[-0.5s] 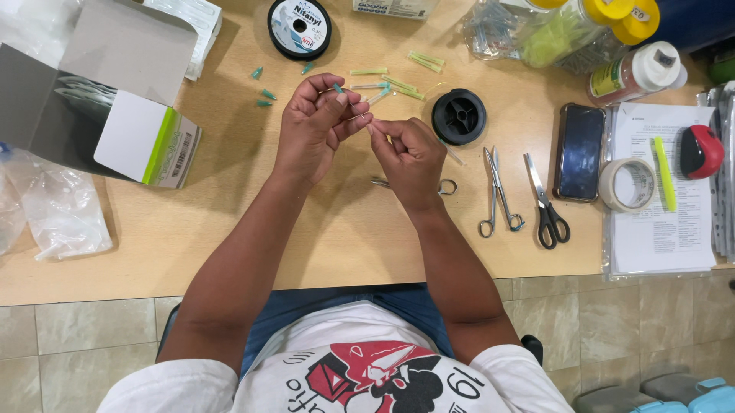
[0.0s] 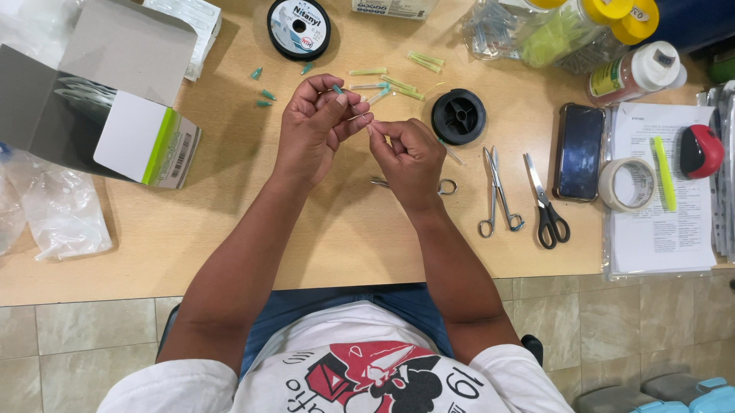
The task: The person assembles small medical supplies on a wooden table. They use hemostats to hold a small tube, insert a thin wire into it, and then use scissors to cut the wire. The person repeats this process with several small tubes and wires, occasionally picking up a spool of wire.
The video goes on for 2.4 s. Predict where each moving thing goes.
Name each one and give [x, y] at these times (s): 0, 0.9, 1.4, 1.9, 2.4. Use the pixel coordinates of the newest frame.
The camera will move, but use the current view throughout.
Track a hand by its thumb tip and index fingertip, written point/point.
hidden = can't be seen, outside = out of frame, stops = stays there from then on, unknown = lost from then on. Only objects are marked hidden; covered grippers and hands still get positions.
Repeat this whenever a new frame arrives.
right hand: [373, 127]/[374, 128] [378, 126]/[378, 128] [377, 125]/[380, 124] [373, 125]/[375, 121] [373, 127]/[386, 112]

